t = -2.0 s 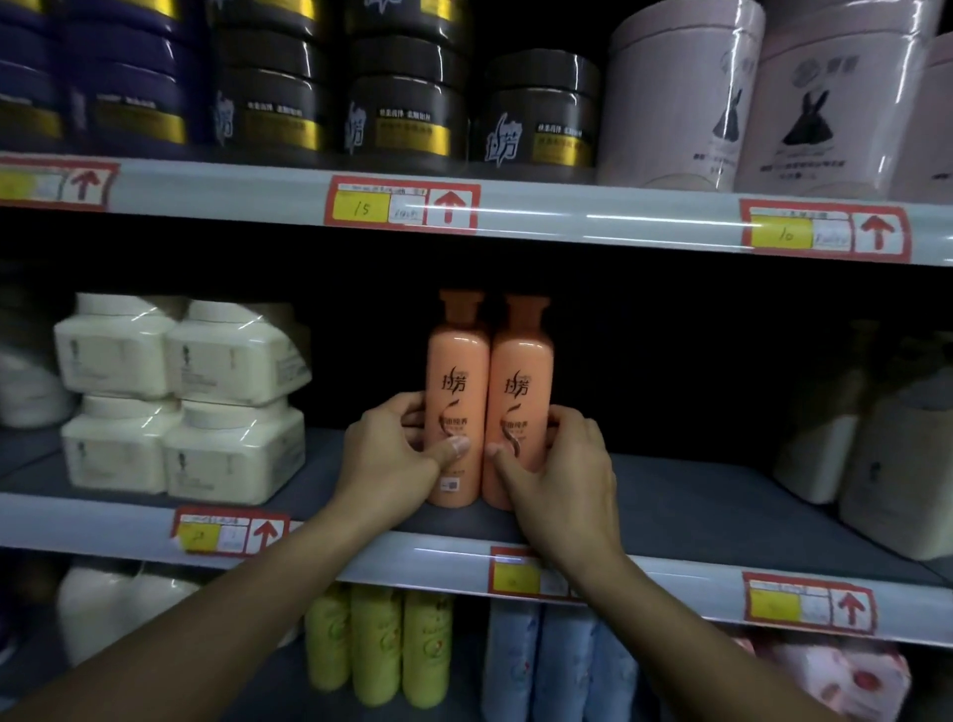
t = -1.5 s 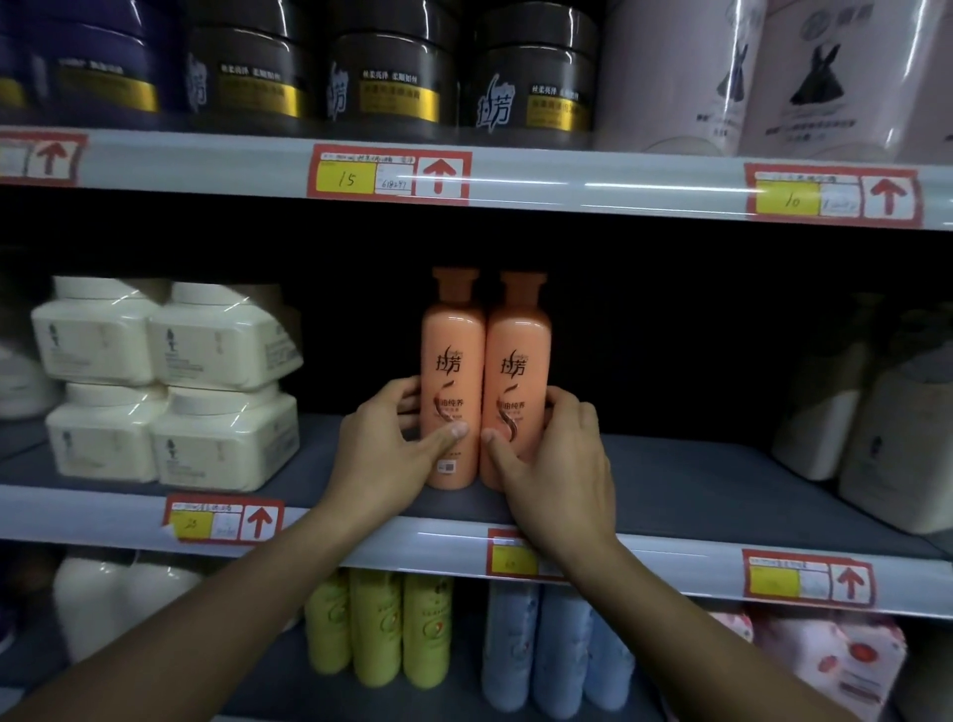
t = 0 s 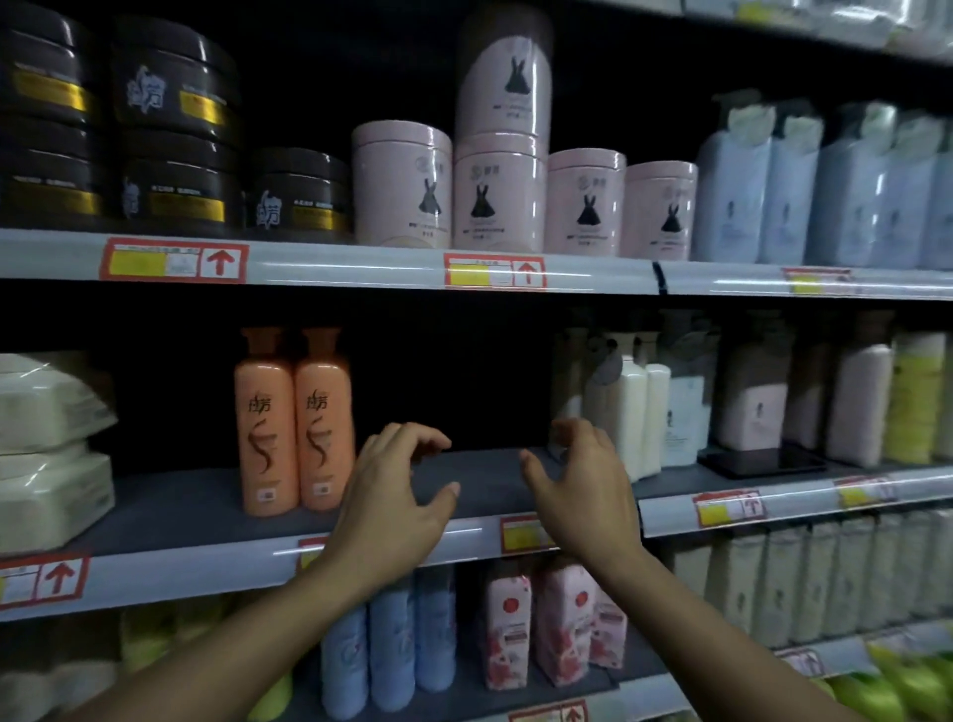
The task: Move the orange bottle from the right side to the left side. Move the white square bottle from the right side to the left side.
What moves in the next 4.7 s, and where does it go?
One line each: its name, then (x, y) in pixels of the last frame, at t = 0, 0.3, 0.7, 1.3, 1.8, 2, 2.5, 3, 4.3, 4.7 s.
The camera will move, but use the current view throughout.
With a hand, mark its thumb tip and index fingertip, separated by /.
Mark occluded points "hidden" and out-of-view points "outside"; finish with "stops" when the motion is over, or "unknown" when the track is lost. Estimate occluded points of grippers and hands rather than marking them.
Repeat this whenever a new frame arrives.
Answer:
white square pump bottle: (569, 390) (569, 390) (569, 390) (569, 393) (541, 403) (517, 410) (468, 420) (452, 411) (441, 402) (438, 397)
white square pump bottle: (614, 409) (614, 409) (614, 409) (612, 409) (599, 413) (579, 416) (535, 421) (512, 412) (496, 401) (497, 396)
left hand: (454, 484)/(448, 447) (524, 487)/(516, 452) (547, 441)/(534, 406) (589, 430)/(560, 418) (572, 439)/(521, 415) (547, 448)/(504, 417) (500, 461)/(440, 426) (479, 450)/(425, 419) (440, 459)/(415, 428) (496, 473)/(505, 461)
right hand: (525, 448)/(556, 423) (603, 458)/(638, 429) (608, 450)/(651, 422) (600, 441)/(640, 425) (593, 447)/(626, 432) (577, 450)/(604, 427) (519, 464)/(552, 429) (503, 452)/(529, 418) (507, 445)/(526, 416) (592, 454)/(599, 440)

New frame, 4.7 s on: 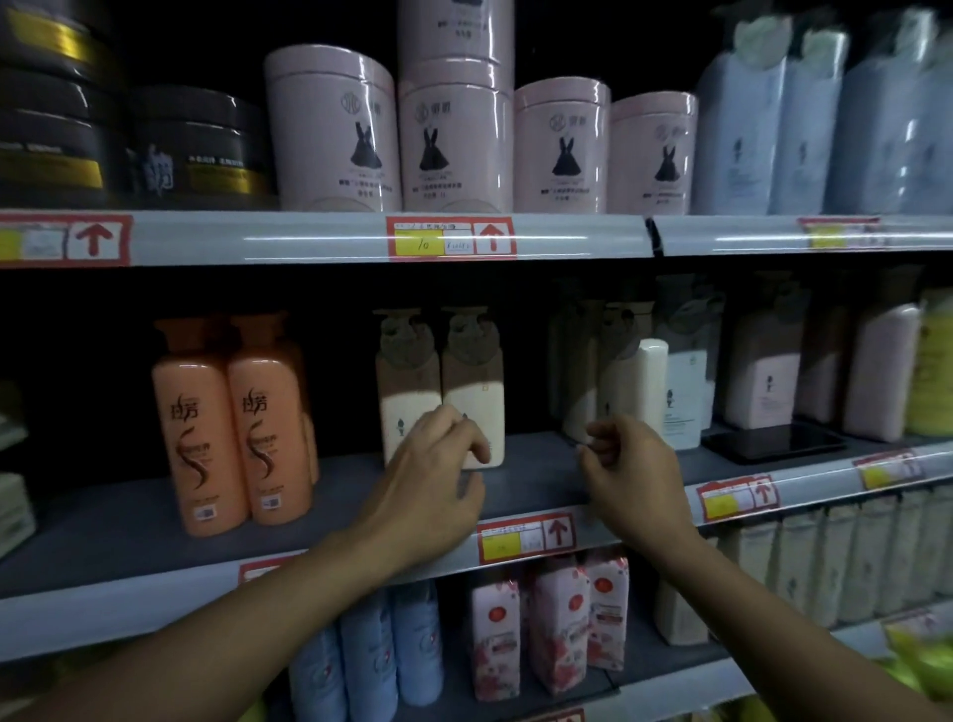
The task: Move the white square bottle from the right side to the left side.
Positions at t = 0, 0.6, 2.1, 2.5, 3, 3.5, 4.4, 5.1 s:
white square pump bottle: (578, 372) (578, 372) (555, 397) (449, 412) (416, 412) (414, 408) (419, 405) (423, 409)
white square pump bottle: (633, 375) (633, 375) (634, 390) (523, 403) (490, 407) (490, 402) (489, 400) (492, 412)
left hand: (470, 475)/(479, 462) (574, 427)/(550, 392) (551, 431)/(518, 391) (444, 444)/(417, 399) (411, 439)/(382, 403) (436, 455)/(378, 397) (437, 460)/(391, 409) (288, 554)/(281, 512)
right hand: (581, 447)/(589, 430) (621, 441)/(670, 408) (628, 433)/(642, 400) (529, 444)/(533, 405) (496, 439)/(491, 412) (488, 447)/(491, 397) (478, 446)/(499, 406) (461, 541)/(472, 506)

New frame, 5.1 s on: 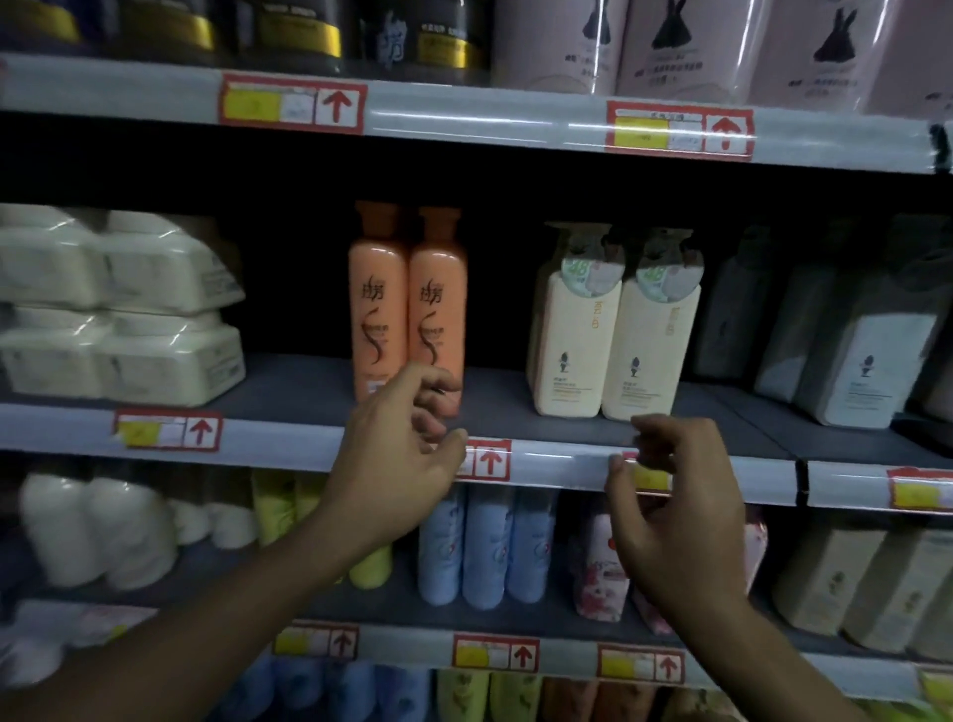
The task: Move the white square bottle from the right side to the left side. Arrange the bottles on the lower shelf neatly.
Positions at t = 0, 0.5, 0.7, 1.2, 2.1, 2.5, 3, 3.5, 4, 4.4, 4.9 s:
white rounded bottle: (60, 524) (60, 524) (60, 524) (60, 524) (66, 508) (79, 504) (75, 505) (75, 504) (73, 507) (60, 512) (60, 512)
white rounded bottle: (131, 529) (131, 529) (131, 529) (131, 529) (118, 512) (128, 506) (124, 509) (128, 508) (125, 511) stops
left hand: (459, 432)/(459, 392) (406, 566)/(407, 545) (402, 574)/(406, 556) (297, 590)/(301, 577) (63, 568)/(34, 516) (85, 563)/(66, 520) (82, 569)/(62, 525) (89, 565)/(51, 525) (74, 575)/(46, 527) (39, 544)/(10, 516) (156, 562)/(153, 536)
right hand: (623, 458)/(640, 426) (504, 557)/(511, 533) (485, 567)/(490, 549) (348, 598)/(366, 562) (109, 573)/(169, 534) (98, 560)/(162, 511) (96, 565)/(161, 521) (100, 567)/(163, 524) (106, 572)/(165, 518) (145, 579)/(180, 540) (239, 567)/(243, 549)

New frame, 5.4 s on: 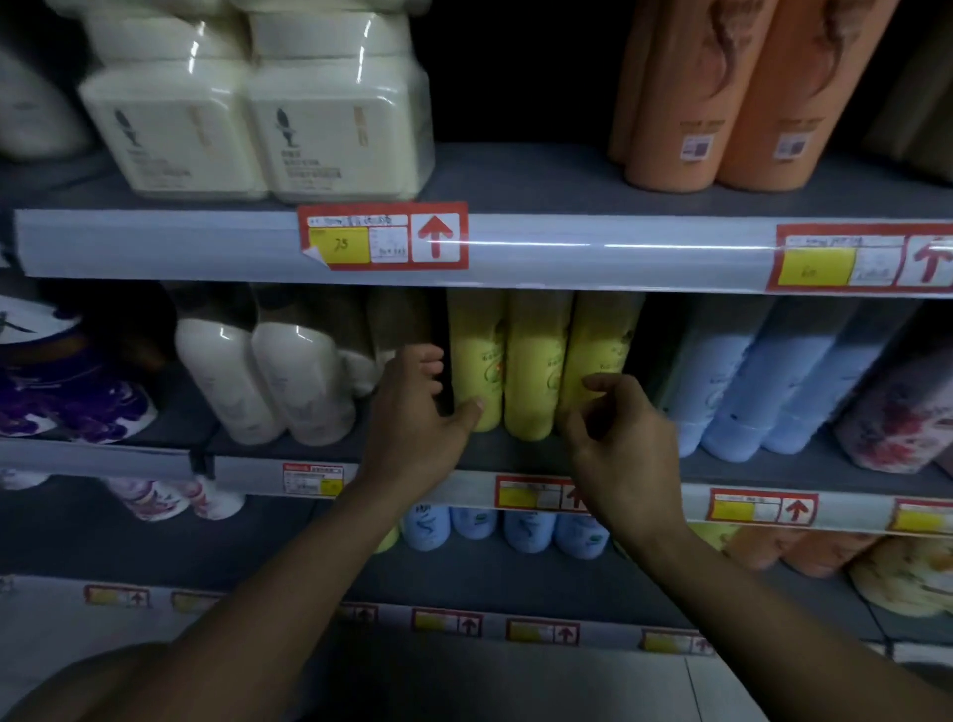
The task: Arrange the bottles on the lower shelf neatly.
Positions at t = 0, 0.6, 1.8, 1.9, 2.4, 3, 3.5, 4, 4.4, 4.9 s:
left hand: (482, 399)/(439, 355) (505, 385)/(453, 358) (472, 389)/(458, 359) (473, 387)/(460, 357) (470, 378)/(441, 353) (609, 415)/(577, 399) (628, 383)/(569, 357) (628, 372)/(594, 406) (622, 380)/(598, 410) (652, 397)/(633, 404)
right hand: (571, 404)/(585, 384) (506, 437)/(558, 374) (456, 452)/(532, 380) (458, 449)/(531, 379) (516, 422)/(531, 393) (685, 423)/(714, 398) (684, 431)/(745, 380) (645, 454)/(734, 392) (631, 455)/(723, 396) (617, 469)/(705, 401)

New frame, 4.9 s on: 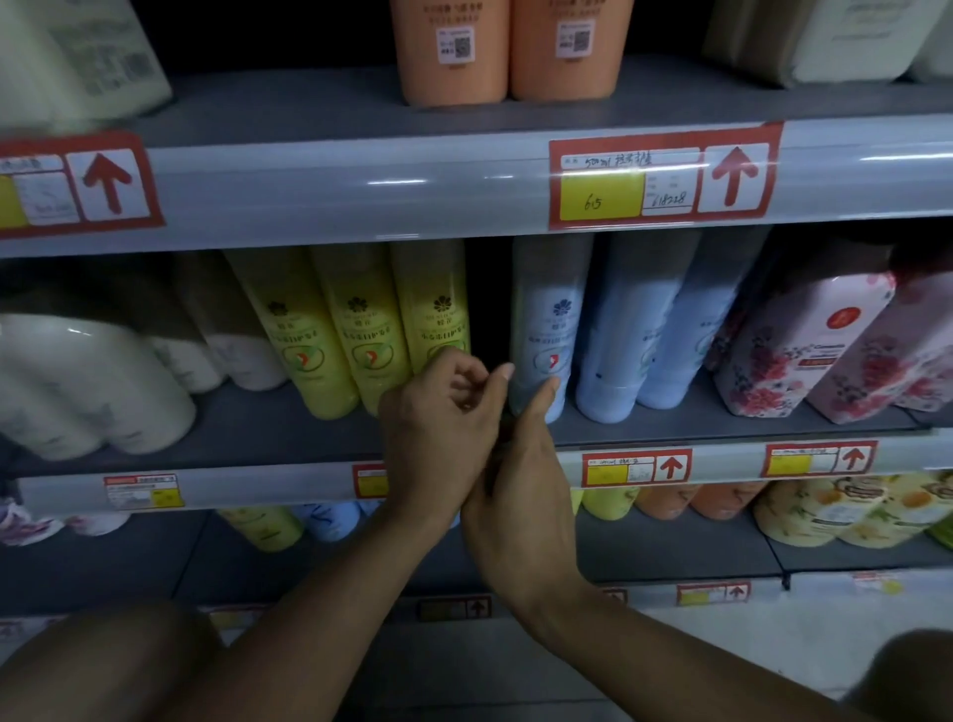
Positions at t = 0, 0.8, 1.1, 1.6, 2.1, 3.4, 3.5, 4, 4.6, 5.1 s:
light blue spray can: (631, 327) (631, 327) (631, 327) (631, 327) (634, 309) (621, 309) (624, 309) (619, 310) (614, 311) (622, 312)
left hand: (503, 365)/(485, 374) (553, 390)/(509, 345) (572, 384)/(538, 393) (620, 395)/(599, 378) (662, 364)/(611, 399) (631, 371)/(593, 356) (638, 373)/(598, 363) (633, 369)/(595, 362) (634, 368)/(593, 365) (651, 369)/(616, 377)
right hand: (463, 450)/(555, 365) (648, 406)/(676, 374) (689, 394)/(715, 372) (699, 371)/(717, 344) (669, 370)/(714, 310) (655, 373)/(699, 325) (654, 373)/(698, 325) (657, 374)/(700, 327) (659, 380)/(695, 331) (656, 380)/(708, 329)

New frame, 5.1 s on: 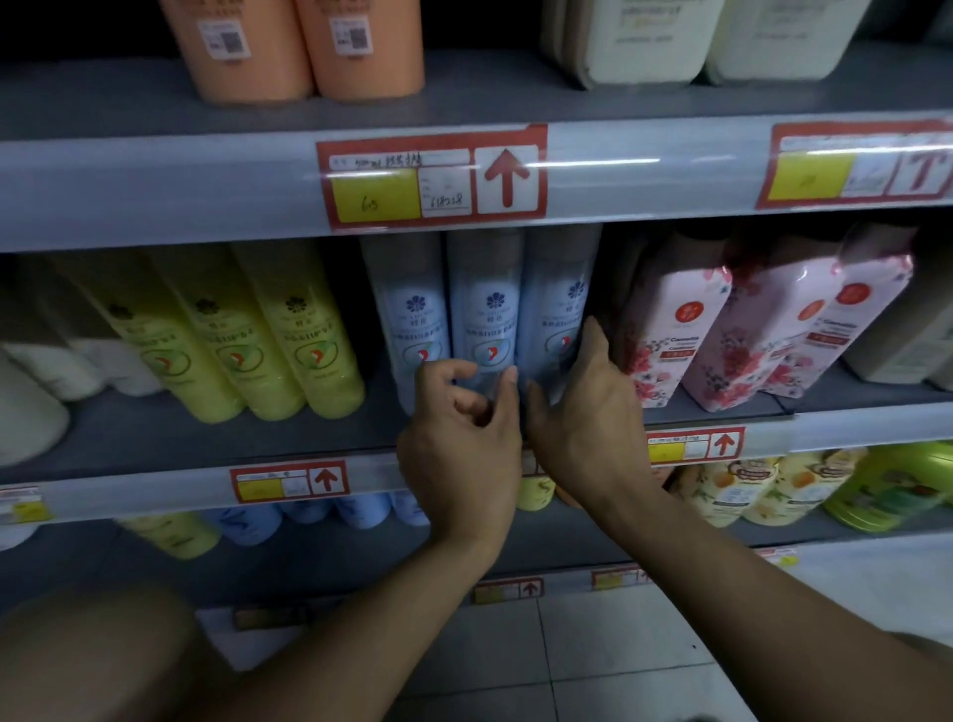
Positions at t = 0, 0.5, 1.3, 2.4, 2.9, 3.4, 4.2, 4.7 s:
pink floral bottle: (762, 325) (762, 325) (762, 325) (755, 314) (736, 309) (731, 310) (730, 308) (728, 320)
pink floral bottle: (837, 317) (837, 317) (837, 317) (832, 301) (815, 299) (808, 300) (807, 302) (807, 313)
left hand: (509, 366)/(475, 374) (643, 402)/(625, 411) (716, 395)/(662, 358) (747, 356)/(636, 316) (720, 347)/(635, 307) (708, 349)/(621, 298) (689, 360)/(625, 306) (663, 418)/(647, 319)
right hand: (528, 376)/(579, 325) (673, 417)/(668, 406) (815, 388)/(863, 366) (749, 366)/(825, 286) (729, 358)/(799, 288) (725, 359)/(807, 283) (716, 369)/(812, 280) (749, 394)/(819, 313)

